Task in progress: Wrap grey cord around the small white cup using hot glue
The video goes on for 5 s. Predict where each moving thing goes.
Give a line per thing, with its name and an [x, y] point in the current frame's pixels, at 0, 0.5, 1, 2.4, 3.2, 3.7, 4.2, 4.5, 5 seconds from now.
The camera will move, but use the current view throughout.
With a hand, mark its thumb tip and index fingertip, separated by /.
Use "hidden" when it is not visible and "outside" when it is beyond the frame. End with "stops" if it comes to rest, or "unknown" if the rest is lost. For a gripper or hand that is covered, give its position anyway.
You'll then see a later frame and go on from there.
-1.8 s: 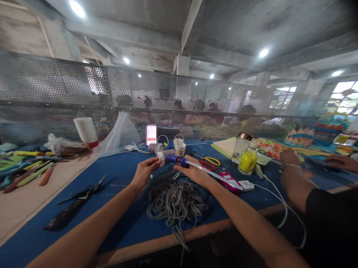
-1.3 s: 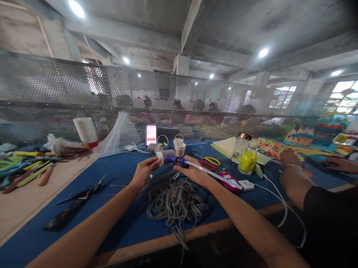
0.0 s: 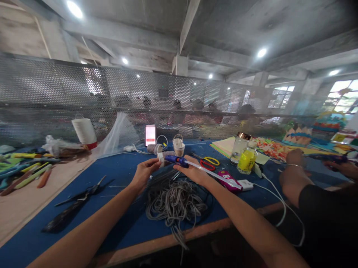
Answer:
small white cup wrapped in grey cord: [166, 157] [166, 157] [167, 158] [160, 153] [166, 158] [172, 162] [178, 172] stops
blue hot glue gun: [178, 160] [178, 159] [180, 159] [202, 152] [199, 154] [203, 163] stops
left hand: [162, 163]/[163, 160] [162, 163]/[164, 160] [163, 164]/[165, 161] [155, 158]/[154, 156] [160, 162]/[161, 159] [165, 165]/[166, 163] [171, 172]/[173, 172] stops
right hand: [176, 166]/[183, 167] [176, 166]/[184, 167] [177, 164]/[184, 166] [204, 157]/[208, 153] [197, 153]/[197, 150] [179, 165]/[178, 162] [179, 161]/[178, 161] [179, 161]/[180, 161] [182, 159]/[182, 160]

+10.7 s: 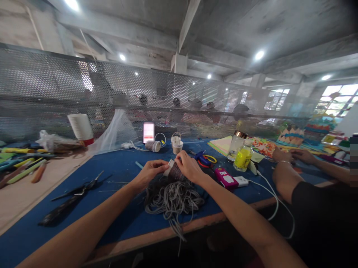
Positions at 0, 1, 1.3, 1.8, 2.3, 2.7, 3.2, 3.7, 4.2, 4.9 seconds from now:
small white cup wrapped in grey cord: [174, 169] [174, 170] [174, 170] [174, 170] [175, 169] [175, 168] [173, 166] [170, 159] [168, 155] [160, 151]
blue hot glue gun: [201, 158] [201, 158] [201, 158] [201, 158] [201, 158] [201, 158] [201, 158] [199, 157] [198, 156] [199, 140]
left hand: [169, 166]/[171, 167] [169, 167]/[171, 167] [169, 167]/[171, 168] [169, 167]/[171, 168] [169, 167]/[171, 166] [169, 166]/[170, 166] [167, 164]/[169, 164] [162, 160]/[165, 157] [160, 159]/[163, 156] [154, 154]/[154, 152]
right hand: [176, 160]/[177, 159] [176, 160]/[177, 159] [176, 160]/[177, 159] [177, 160]/[177, 159] [177, 160]/[177, 158] [177, 158]/[178, 157] [177, 159]/[177, 159] [189, 149]/[189, 149] [200, 162]/[204, 156] [203, 147]/[205, 143]

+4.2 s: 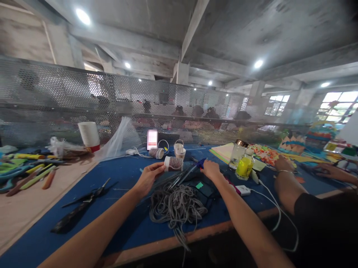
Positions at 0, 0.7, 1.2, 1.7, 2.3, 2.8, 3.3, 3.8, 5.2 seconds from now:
small white cup wrapped in grey cord: [173, 164] [165, 159] [168, 161] [169, 162] [167, 161] [167, 160] [168, 160] stops
blue hot glue gun: [201, 164] [202, 149] [193, 152] [188, 157] [181, 166] [180, 167] [180, 168] [180, 168] [181, 165]
left hand: [165, 167]/[167, 164] [159, 163]/[159, 160] [161, 164]/[161, 162] [163, 165]/[163, 163] [162, 164]/[162, 162] [162, 164]/[162, 162] [162, 164]/[163, 161] [163, 165]/[163, 162] [165, 166]/[166, 164]
right hand: [202, 170]/[206, 164] [206, 156]/[207, 151] [191, 157]/[192, 154] [184, 163]/[182, 163] [179, 173]/[179, 173] [179, 173]/[181, 174] [179, 173]/[184, 175] [179, 174]/[183, 175] [180, 171]/[181, 169]

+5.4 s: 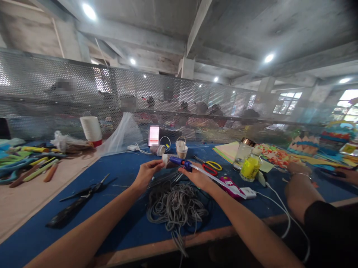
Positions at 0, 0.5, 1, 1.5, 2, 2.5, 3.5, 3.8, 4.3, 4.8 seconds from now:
small white cup wrapped in grey cord: [169, 160] [169, 158] [168, 161] [168, 160] [166, 158] [170, 160] [175, 166] [178, 171] stops
blue hot glue gun: [182, 163] [181, 166] [183, 161] [192, 155] [202, 158] [201, 161] hidden hidden [205, 166] [205, 166]
left hand: [165, 164]/[166, 162] [163, 163]/[164, 160] [162, 162]/[163, 160] [161, 162]/[162, 159] [159, 161]/[160, 158] [163, 163]/[164, 159] [167, 167]/[169, 164] [170, 171]/[172, 169] stops
right hand: [180, 169]/[182, 168] [179, 172]/[182, 172] [180, 170]/[180, 171] [188, 160]/[190, 161] [205, 163]/[207, 158] [202, 162]/[202, 157] [179, 157]/[177, 159] [179, 156]/[178, 158] [181, 156]/[181, 158] [183, 156]/[182, 159]

